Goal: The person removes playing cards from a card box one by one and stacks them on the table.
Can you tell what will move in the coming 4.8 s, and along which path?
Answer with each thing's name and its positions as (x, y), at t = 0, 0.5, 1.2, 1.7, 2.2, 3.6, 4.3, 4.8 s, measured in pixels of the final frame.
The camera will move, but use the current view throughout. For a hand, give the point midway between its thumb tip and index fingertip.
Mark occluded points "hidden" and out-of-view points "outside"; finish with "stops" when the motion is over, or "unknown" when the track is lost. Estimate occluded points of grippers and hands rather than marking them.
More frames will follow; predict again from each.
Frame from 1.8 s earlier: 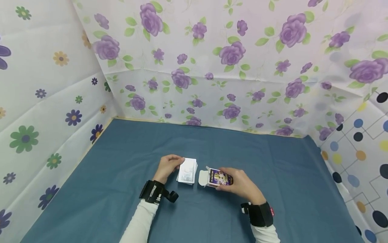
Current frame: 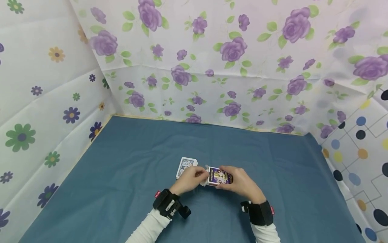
blue-backed playing card: hidden hidden (204, 175) (201, 171) (193, 170) (185, 168) stops
left hand: (206, 174) (203, 179) (200, 177) (193, 172) (185, 165) (180, 158) (188, 161) (203, 178)

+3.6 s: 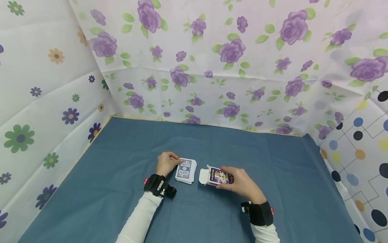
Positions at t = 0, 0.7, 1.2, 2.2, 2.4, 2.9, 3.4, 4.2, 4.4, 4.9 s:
blue-backed playing card: hidden hidden hidden (204, 176) (204, 176) (204, 176) (202, 174) (191, 170) (188, 168) (182, 170)
left hand: (179, 159) (187, 162) (202, 178) (201, 179) (201, 178) (201, 175) (196, 171) (182, 166) (180, 165) (176, 160)

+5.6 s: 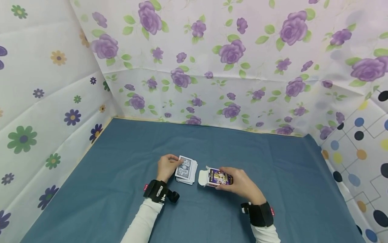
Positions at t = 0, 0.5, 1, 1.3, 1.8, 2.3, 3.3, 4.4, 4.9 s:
blue-backed playing card: hidden hidden hidden hidden (205, 178) (202, 178) (186, 173) (185, 167) (185, 167)
left hand: (179, 160) (179, 161) (201, 176) (202, 180) (201, 181) (197, 179) (176, 160) (180, 154) (193, 162)

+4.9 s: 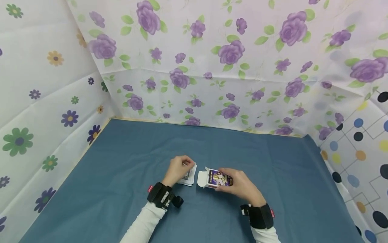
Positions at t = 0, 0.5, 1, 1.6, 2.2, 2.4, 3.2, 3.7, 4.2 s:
blue-backed playing card: hidden hidden (202, 180) (192, 176) (180, 173) (178, 173) (182, 170) stops
left hand: (192, 163) (202, 179) (198, 179) (182, 167) (174, 160) (174, 159) (178, 156) (187, 163) (201, 180)

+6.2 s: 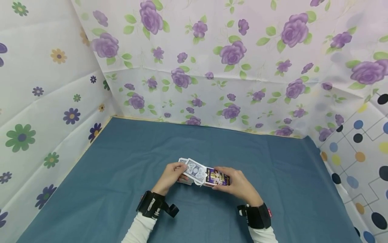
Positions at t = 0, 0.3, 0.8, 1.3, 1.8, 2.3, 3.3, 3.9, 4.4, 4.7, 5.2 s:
blue-backed playing card: (195, 170) (192, 166) (186, 166) (183, 167) (184, 168) (183, 164) (183, 164) (183, 164) (183, 164) hidden hidden
blue-backed playing card: hidden hidden hidden hidden hidden hidden hidden (199, 172) (195, 170) (188, 165) (181, 165)
left hand: (186, 165) (181, 159) (179, 156) (181, 155) (183, 156) (183, 156) (199, 178) (199, 174) (190, 169) (181, 161) (174, 155)

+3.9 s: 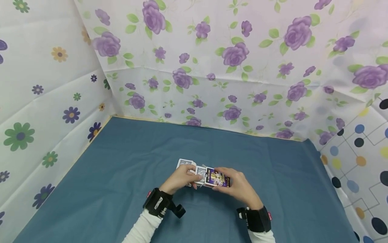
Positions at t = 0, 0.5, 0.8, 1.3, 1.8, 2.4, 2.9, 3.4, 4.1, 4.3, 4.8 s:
blue-backed playing card: (201, 175) (197, 172) (190, 167) (182, 167) (181, 170) (185, 171) (185, 171) (187, 168) (187, 168) (187, 168) hidden
left hand: (199, 175) (191, 170) (181, 162) (174, 156) (176, 160) (180, 164) (180, 164) (180, 164) (200, 179) (200, 179) (194, 172)

